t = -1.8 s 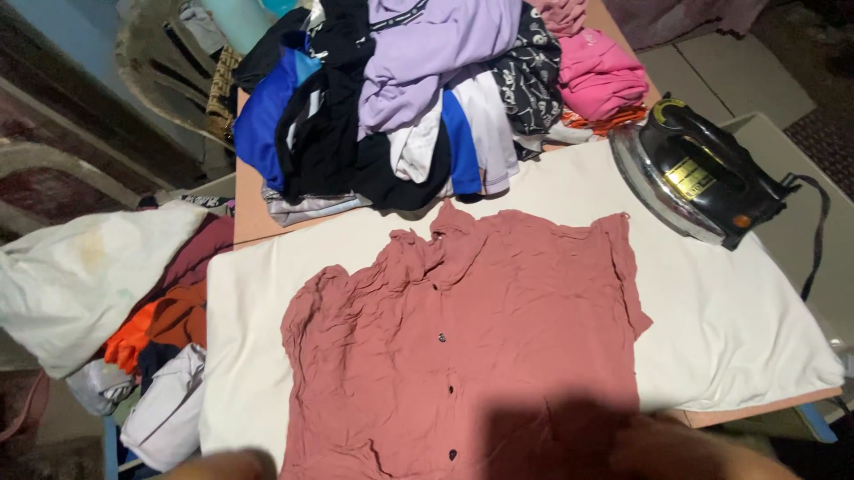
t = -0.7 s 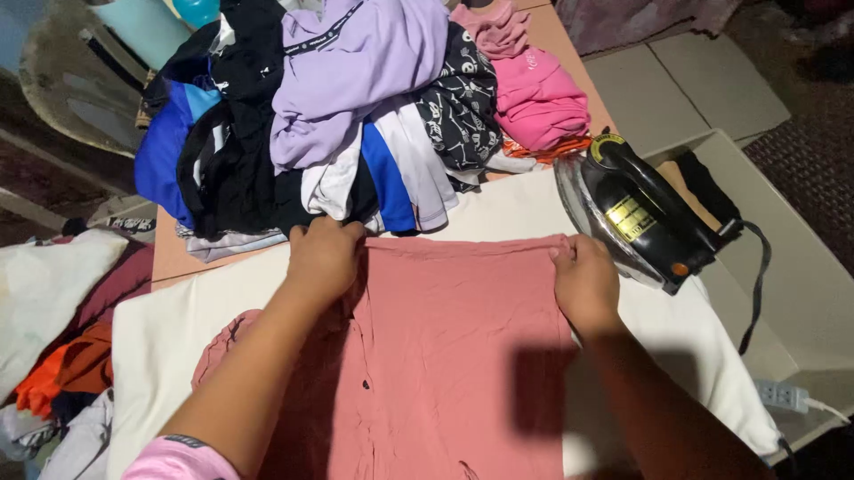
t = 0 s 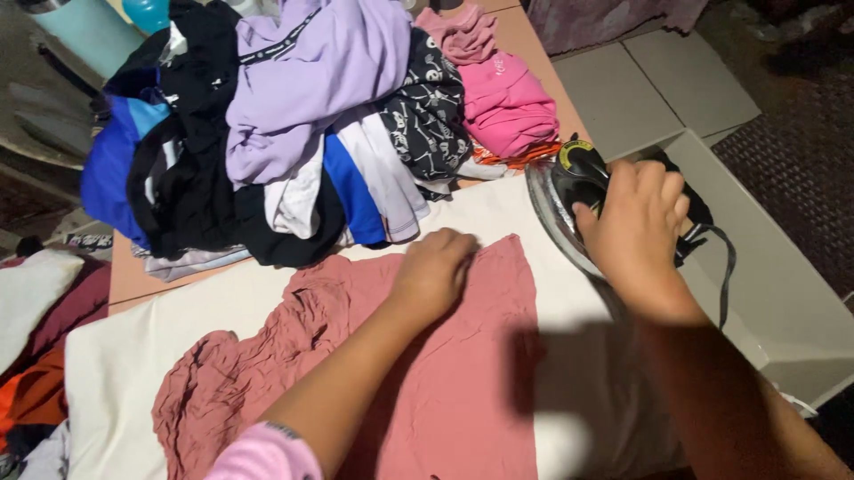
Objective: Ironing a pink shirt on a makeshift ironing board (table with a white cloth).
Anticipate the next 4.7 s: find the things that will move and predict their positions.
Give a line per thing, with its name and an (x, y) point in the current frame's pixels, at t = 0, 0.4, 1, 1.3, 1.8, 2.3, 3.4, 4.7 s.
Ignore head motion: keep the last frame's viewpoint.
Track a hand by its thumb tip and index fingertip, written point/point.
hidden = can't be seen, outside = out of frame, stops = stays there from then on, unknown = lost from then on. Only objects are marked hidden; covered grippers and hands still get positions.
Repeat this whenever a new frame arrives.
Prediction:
dusty pink button-up shirt: (374, 387) (406, 385) (428, 387) (439, 384) (400, 373) (380, 384) (349, 403) (330, 424)
black electric iron: (607, 216) (608, 247) (575, 365) (579, 382) (528, 279) (532, 350) (441, 322) (366, 314)
left hand: (463, 259)/(470, 246) (508, 248)/(520, 239) (520, 238)/(525, 236) (524, 229)/(528, 232) (469, 193)/(464, 193) (385, 251)/(378, 243) (330, 256)/(321, 254) (283, 276)/(274, 257)
right hand: (578, 209)/(610, 166) (594, 208)/(628, 208) (585, 351)/(613, 355) (588, 368)/(619, 369) (530, 253)/(557, 258) (530, 320)/(556, 324) (429, 305)/(457, 306) (339, 295)/(365, 284)

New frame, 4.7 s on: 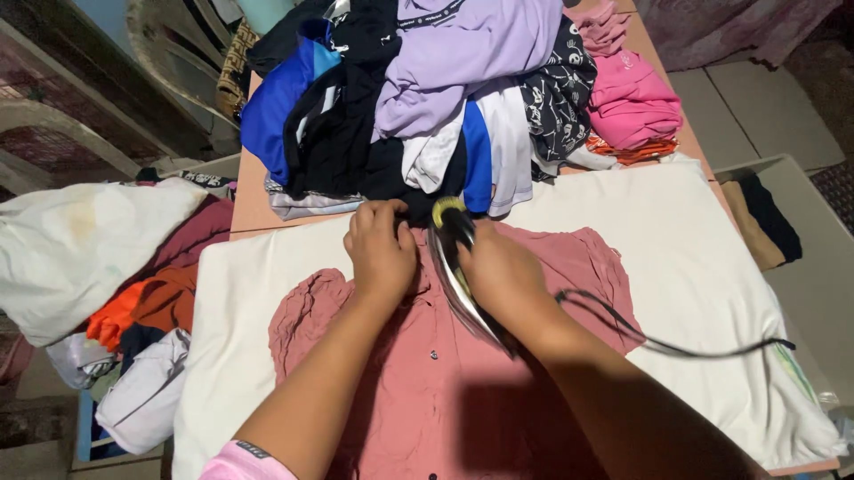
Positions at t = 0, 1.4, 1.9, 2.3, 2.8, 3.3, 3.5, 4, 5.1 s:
dusty pink button-up shirt: (447, 363) (437, 355) (434, 354) (437, 360) (445, 364) (445, 364) (445, 364) (445, 364) (490, 347)
black electric iron: (471, 276) (479, 349) (436, 263) (475, 306) (566, 368) (500, 269) (520, 301) (623, 382) (696, 282)
left hand: (404, 227)/(399, 208) (402, 246)/(389, 241) (366, 224)/(360, 216) (400, 259)/(401, 248) (468, 297)/(444, 251) (466, 295)/(436, 250) (466, 295)/(436, 251) (465, 295)/(438, 249) (597, 214)/(590, 203)
right hand: (460, 250)/(482, 245) (480, 342)/(499, 321) (426, 236)/(445, 232) (474, 290)/(496, 285) (573, 353)/(598, 355) (499, 239)/(523, 242) (522, 277)/(547, 281) (649, 367)/(676, 374) (706, 250)/(747, 246)

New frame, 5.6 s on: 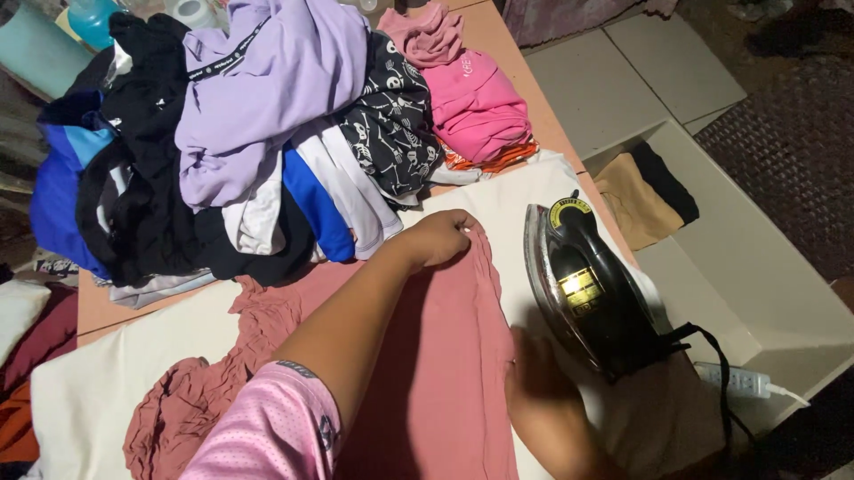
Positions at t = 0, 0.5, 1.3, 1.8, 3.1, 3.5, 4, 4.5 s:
dusty pink button-up shirt: (376, 403) (369, 401) (382, 406) (379, 406) (370, 400) (359, 398) (348, 396) (332, 394)
black electric iron: (590, 287) (590, 287) (590, 287) (588, 279) (507, 307) (501, 304) (470, 278) (536, 343)
left hand: (464, 244)/(476, 231) (454, 259)/(474, 261) (485, 237)/(497, 238) (482, 242)/(487, 229) (481, 208)/(484, 206) (415, 263)/(411, 254) (400, 257)/(395, 240) (390, 266)/(398, 246)
right hand: (507, 366)/(516, 332) (505, 366)/(515, 349) (528, 424)/(548, 418) (578, 267)/(617, 237) (507, 295)/(538, 298) (493, 283)/(525, 282) (457, 260)/(488, 253) (523, 318)/(560, 325)

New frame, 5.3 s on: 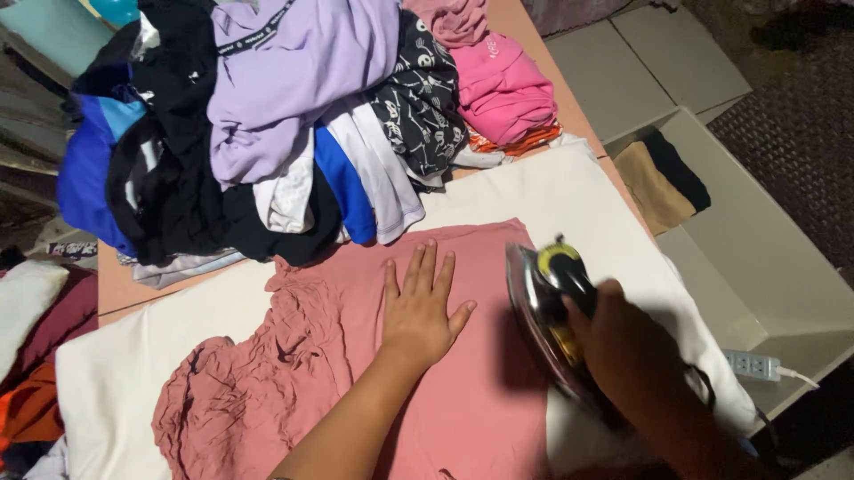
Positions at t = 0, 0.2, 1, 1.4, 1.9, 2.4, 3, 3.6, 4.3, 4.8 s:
dusty pink button-up shirt: (360, 376) (360, 376) (365, 387) (363, 384) (365, 387) (381, 400) (381, 400) (405, 390) (409, 382) (392, 382)
black electric iron: (567, 331) (564, 321) (490, 283) (442, 269) (476, 277) (463, 309) (592, 321) (656, 331) (581, 370) (539, 308)
left hand: (473, 304)/(448, 252) (465, 306)/(443, 256) (319, 262)/(308, 258) (320, 249)/(312, 243) (312, 258)/(302, 251) (372, 305)/(364, 279) (418, 297)/(401, 266) (507, 237)/(513, 229) (518, 225)/(509, 219) (495, 208)/(500, 203)
right hand: (565, 299)/(599, 309) (561, 290)/(595, 300) (474, 267)/(498, 251) (420, 261)/(450, 248) (450, 260)/(485, 254) (445, 297)/(472, 285) (597, 294)/(620, 303) (670, 297)/(698, 315) (597, 365)/(628, 346) (550, 289)/(579, 294)

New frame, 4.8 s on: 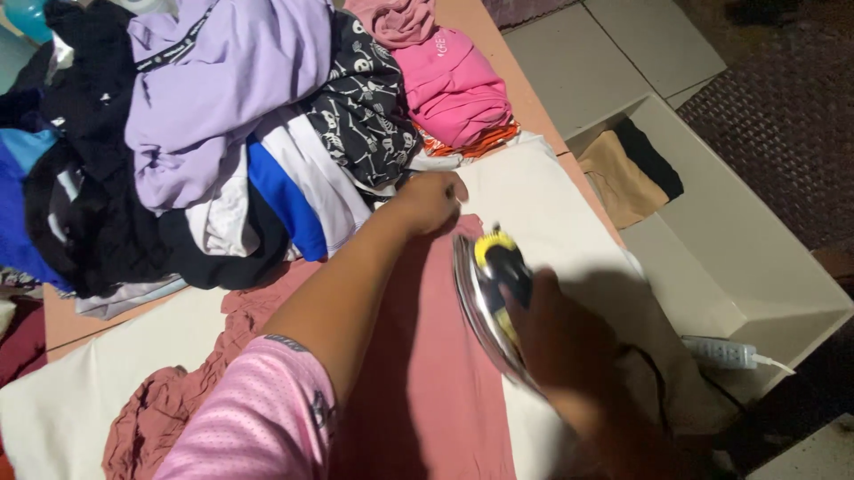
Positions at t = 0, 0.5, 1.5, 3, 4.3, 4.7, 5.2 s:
dusty pink button-up shirt: (363, 397) (363, 397) (321, 429) (320, 414) (321, 414) (321, 413) (324, 406)
black electric iron: (504, 309) (455, 372) outside outside outside outside outside
left hand: (453, 210)/(458, 204) (338, 264)/(335, 251) (206, 341)/(179, 320) (213, 307)/(198, 291) (198, 296)/(183, 291) stops
right hand: (503, 295)/(534, 298) (493, 310)/(528, 306) (489, 340)/(521, 352) (250, 354)/(287, 337) (413, 393)/(450, 383) (328, 340)/(366, 328) (351, 366)/(385, 345)

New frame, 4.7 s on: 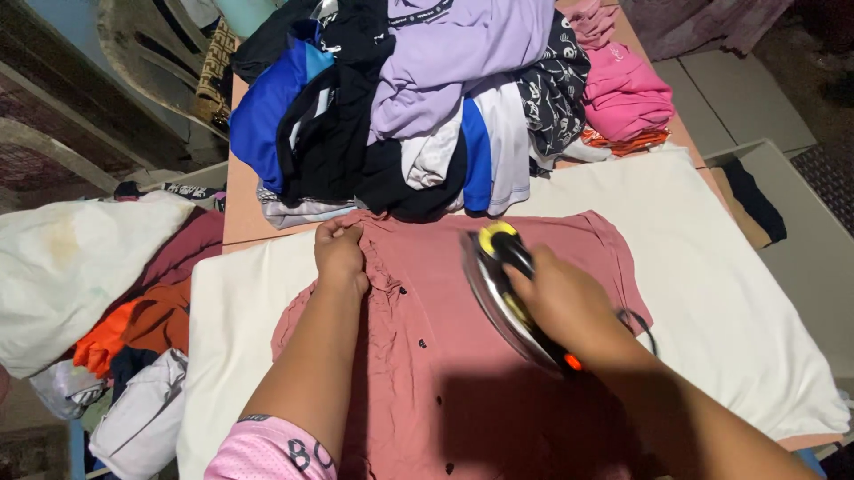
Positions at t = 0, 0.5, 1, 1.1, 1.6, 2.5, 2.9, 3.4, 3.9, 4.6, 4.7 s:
dusty pink button-up shirt: (447, 352) (447, 349) (446, 349) (448, 349) (460, 341) (511, 320) (461, 281) (444, 304) (453, 331) (458, 341) (458, 341)
black electric iron: (518, 296) (537, 317) (690, 343) (724, 311) (718, 242) (711, 237) stops
left hand: (358, 225)/(347, 217) (356, 225)/(344, 217) (356, 225)/(345, 217) (356, 226)/(345, 218) (400, 243)/(364, 231) (330, 241)/(326, 223) (337, 161)/(308, 146) (465, 340)/(475, 317) (528, 439)/(518, 424) outside/(523, 479) outside/(521, 476)
right hand: (509, 270)/(536, 270) (530, 295)/(552, 288) (711, 319)/(726, 326) (740, 281)/(764, 292) (712, 204)/(747, 192) (712, 187)/(697, 170) (570, 155)/(579, 128) (563, 321)/(564, 285) (627, 360)/(639, 358) (667, 291)/(714, 271) (712, 223)/(766, 196)

